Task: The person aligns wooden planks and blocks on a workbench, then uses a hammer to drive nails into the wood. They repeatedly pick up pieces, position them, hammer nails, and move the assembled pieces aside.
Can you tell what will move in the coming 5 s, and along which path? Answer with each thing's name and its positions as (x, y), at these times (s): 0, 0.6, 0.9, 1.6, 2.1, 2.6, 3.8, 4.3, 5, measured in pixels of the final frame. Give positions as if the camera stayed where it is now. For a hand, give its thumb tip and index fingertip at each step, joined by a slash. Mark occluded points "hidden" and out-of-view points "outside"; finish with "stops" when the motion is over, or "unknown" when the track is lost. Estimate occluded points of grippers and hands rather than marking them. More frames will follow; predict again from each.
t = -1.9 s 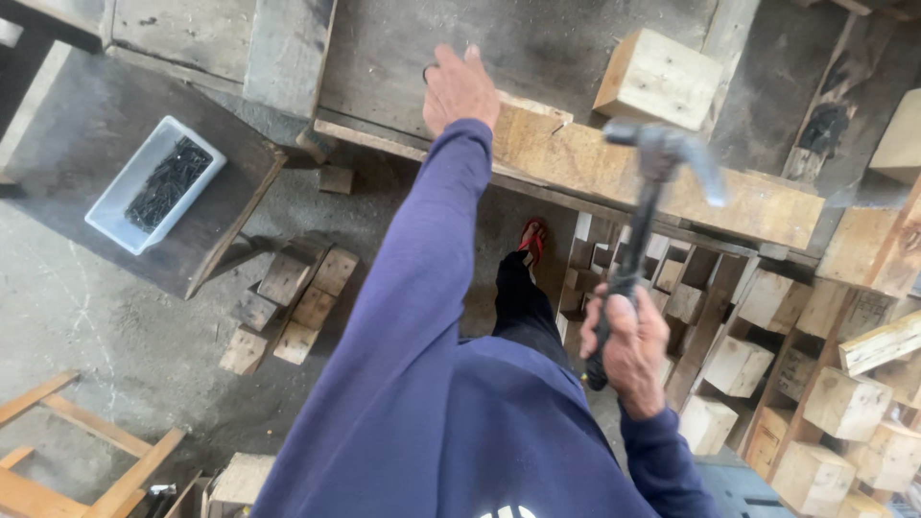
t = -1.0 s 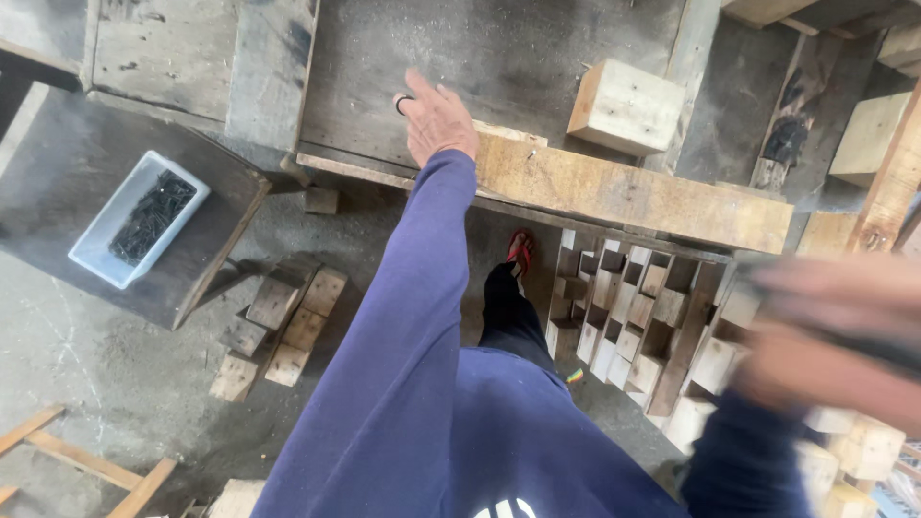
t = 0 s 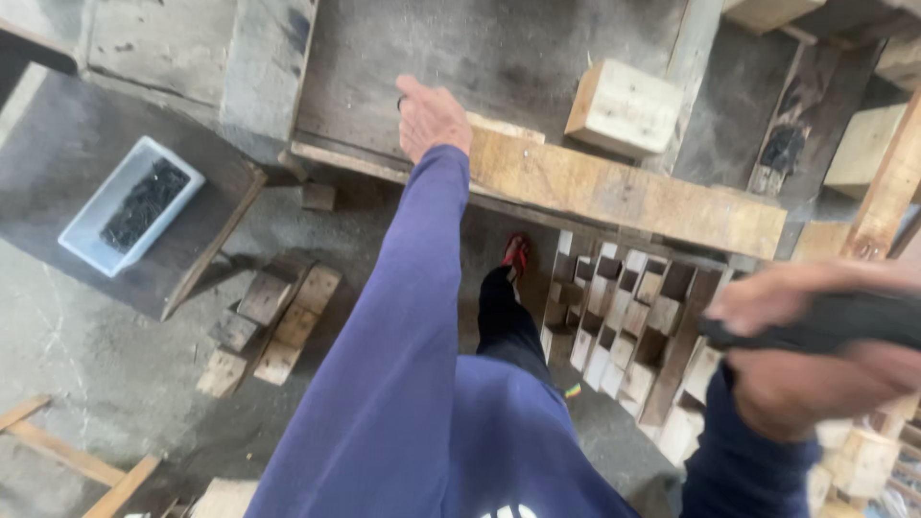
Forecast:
claw hammer with black handle: (863, 319) (556, 217) (660, 210) (571, 228) (563, 235) (651, 227) (809, 314) (746, 260) (682, 206)
small metal nail: hidden hidden hidden (457, 139) (472, 148) (477, 147) hidden hidden hidden
left hand: (432, 85)/(413, 86) (426, 89)/(405, 63) (400, 83)/(406, 80) (466, 143)/(460, 135) (470, 144)/(473, 137) (447, 207)/(429, 93) (450, 203)/(458, 107) stops
right hand: (849, 326)/(793, 277) (557, 261)/(559, 272) (619, 289)/(606, 280) (555, 280)/(555, 289) (550, 287)/(549, 291) (606, 304)/(592, 284) (757, 292)/(719, 271) (882, 298)/(821, 269) (665, 292)/(647, 278)

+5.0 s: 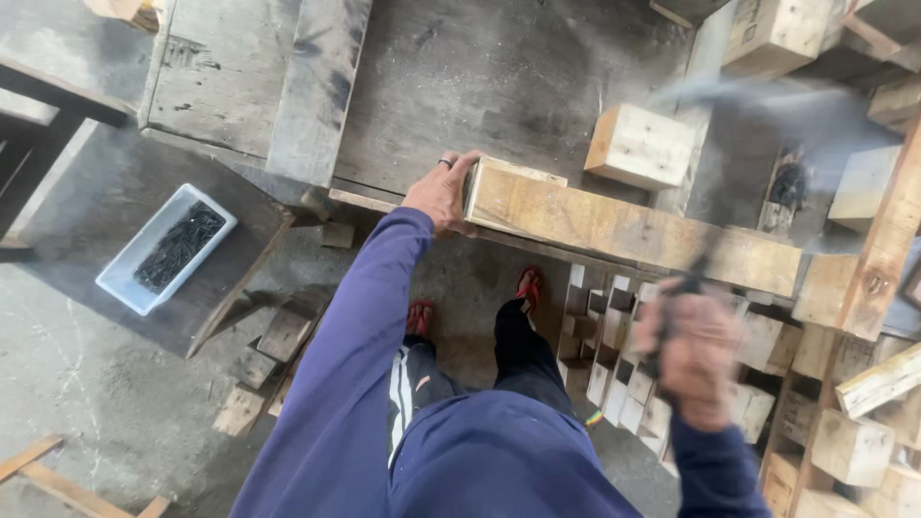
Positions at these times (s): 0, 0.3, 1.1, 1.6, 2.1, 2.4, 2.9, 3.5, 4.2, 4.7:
claw hammer with black handle: (708, 245) (650, 256) (792, 210) (785, 278) stops
wooden plank with end blocks: (633, 230) (638, 236) (626, 249) (629, 247) (646, 200) (646, 193) (634, 236) (625, 254) (621, 255) (613, 249)
pale wooden block: (642, 147) (642, 147) (642, 147) (642, 147) (641, 150) (634, 151) (578, 284) (591, 258) (608, 225) (599, 213)
left hand: (474, 239)/(479, 152) (473, 242)/(483, 154) (535, 259)/(522, 232) (577, 267)/(590, 209) (599, 226)/(620, 159) (597, 218)/(615, 152) (577, 261)/(590, 194) (566, 280)/(589, 211) (555, 283)/(584, 210) (550, 277)/(582, 200)
right hand: (692, 325)/(673, 311) (630, 310)/(616, 312) (790, 252)/(815, 246) (634, 348)/(632, 336) (636, 169)/(682, 122) (663, 182)/(654, 154) (582, 309)/(619, 253) (584, 283)/(624, 234) (584, 276)/(638, 229) (586, 276)/(614, 238)

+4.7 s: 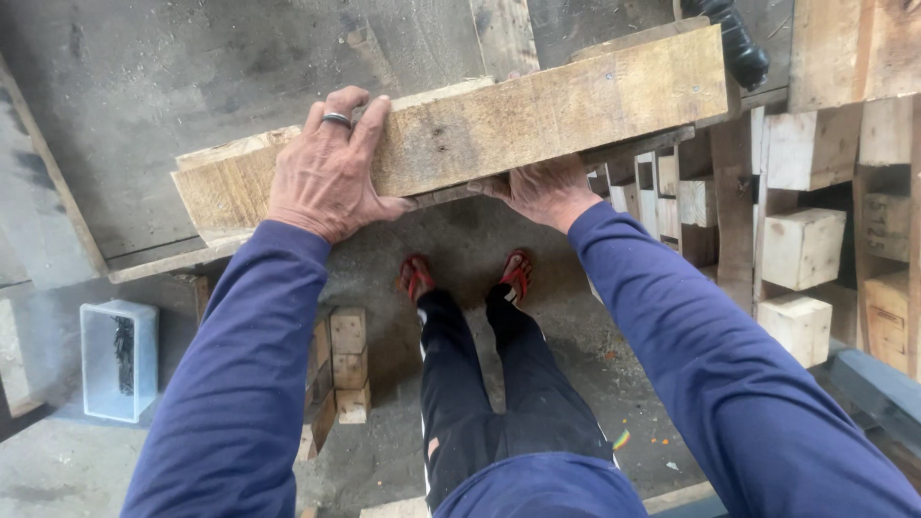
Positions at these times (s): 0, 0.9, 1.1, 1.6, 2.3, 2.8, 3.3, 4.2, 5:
left hand: (407, 216)/(377, 99) (414, 202)/(386, 88) (411, 188)/(357, 71) (246, 112)/(248, 85) (390, 203)/(358, 103) (379, 211)/(340, 103) (255, 70)/(270, 47) (251, 74)/(238, 41) (353, 78)/(342, 68)
right hand: (465, 186)/(486, 113) (540, 134)/(564, 179) (532, 152)/(555, 165) (368, 262)/(368, 203) (591, 127)/(574, 140) (570, 143)/(557, 143) (498, 194)/(530, 158) (445, 264)/(458, 209) (407, 233)/(413, 202)

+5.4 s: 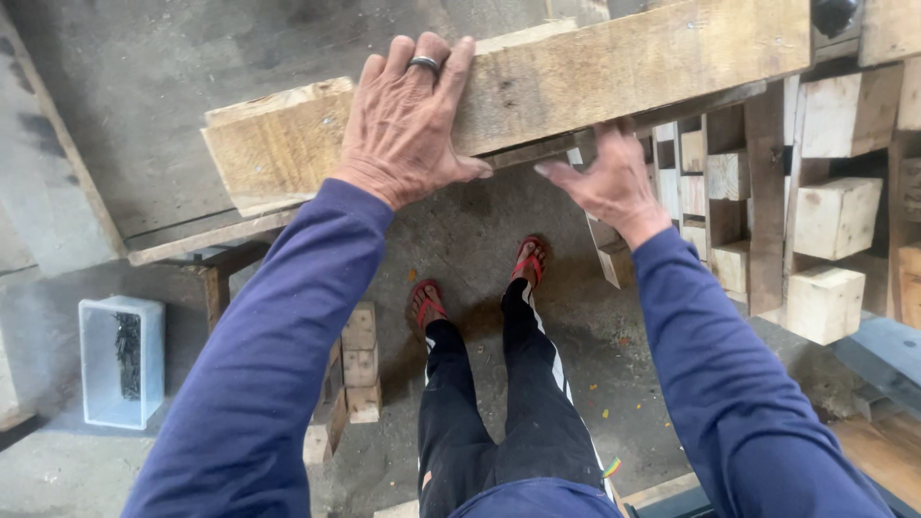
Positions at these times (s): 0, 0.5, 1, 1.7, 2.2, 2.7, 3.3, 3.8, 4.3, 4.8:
claw hammer with black handle: (832, 13) (832, 13) (832, 13) (832, 13) (832, 13) (832, 13) (832, 13) outside (745, 143) (685, 232)
pale wooden block: (521, 36) (516, 41) (509, 41) (497, 47) (500, 40) (508, 37) (515, 29) stops
small metal nail: hidden hidden hidden hidden hidden hidden hidden (484, 50) (514, 66) (576, 72)
left hand: (482, 186)/(463, 39) (470, 170)/(459, 55) (481, 151)/(447, 34) (342, 23)/(356, 3) (364, 16)/(370, 8) (381, 19)/(388, 15) (368, 19)/(352, 22) (435, 34)/(436, 40) (509, 80)/(507, 67) (565, 89)/(568, 72)
right hand: (543, 165)/(590, 142) (506, 162)/(513, 80) (526, 166)/(571, 143) (522, 183)/(564, 99) (484, 252)/(498, 192) (371, 210)/(392, 159) (534, 196)/(527, 180) outside (708, 227)/(708, 215) (664, 337)/(653, 305)

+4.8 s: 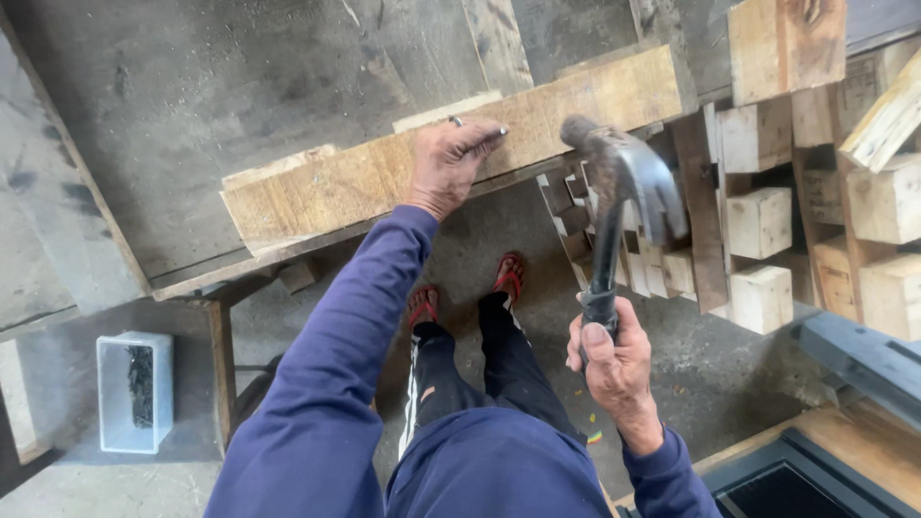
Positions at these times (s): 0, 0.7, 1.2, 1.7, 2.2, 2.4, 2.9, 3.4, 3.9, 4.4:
claw hammer with black handle: (607, 245) (558, 215) (587, 266) (620, 203) (874, 353) (631, 178) (568, 215) (561, 194) (535, 205) (548, 217)
small metal nail: hidden hidden hidden hidden hidden hidden hidden hidden (387, 106) (428, 120)
left hand: (500, 139)/(502, 126) (501, 141)/(507, 129) (461, 192)/(434, 107) (471, 186)/(443, 105) (451, 137)/(414, 87) (405, 126)/(402, 96) (381, 78)/(378, 63) (372, 74)/(386, 81) (381, 116)/(389, 100) (431, 128)/(425, 121)
right hand: (590, 329)/(584, 305) (568, 290)/(566, 294) (585, 334)/(575, 332) (613, 272)/(611, 272) (708, 296)/(686, 275) (639, 256)/(624, 261) (586, 264)/(582, 272) (565, 253)/(566, 257) (532, 271)/(535, 276) (538, 280)/(541, 285)

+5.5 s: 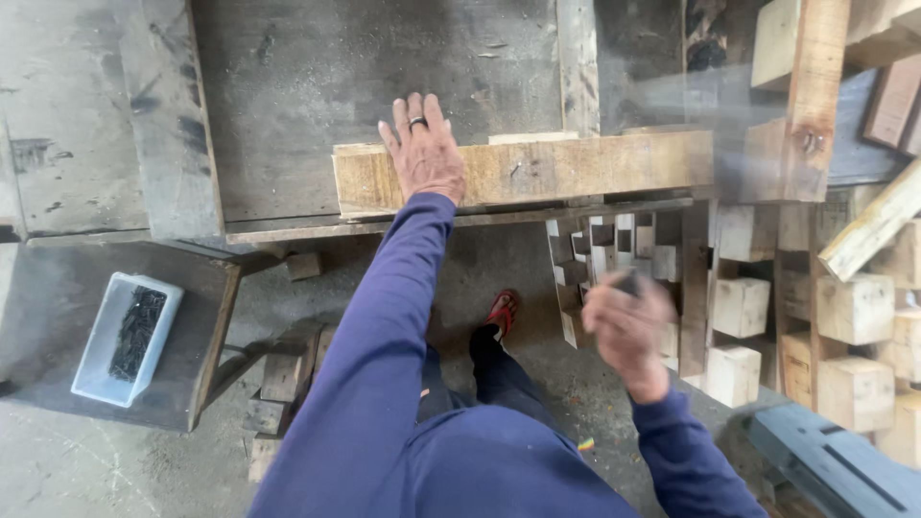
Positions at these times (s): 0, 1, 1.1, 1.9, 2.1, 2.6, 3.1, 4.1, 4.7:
claw hammer with black handle: (655, 245) (821, 314) (846, 325) (591, 132) (555, 103) (536, 127) stops
wooden plank with end blocks: (521, 170) (525, 169) (524, 170) (512, 178) (504, 185) (509, 211) (595, 247) (835, 168) (834, 112)
pale wooden block: (532, 138) (532, 138) (532, 138) (532, 138) (532, 138) (519, 168) hidden hidden hidden
left hand: (443, 117)/(424, 92) (441, 126)/(440, 118) (442, 123)/(437, 116) (439, 130)/(427, 139) (445, 147)/(425, 166) (464, 211)/(427, 201) (504, 184)/(533, 182) (769, 137)/(775, 123) (716, 145)/(714, 136)
right hand: (612, 291)/(601, 296) outside/(914, 311) (717, 283)/(699, 280) (625, 197)/(638, 177) (604, 155)/(617, 133) (532, 192)/(549, 171) (656, 205)/(616, 167) (808, 112)/(870, 84) (809, 44)/(873, 21)

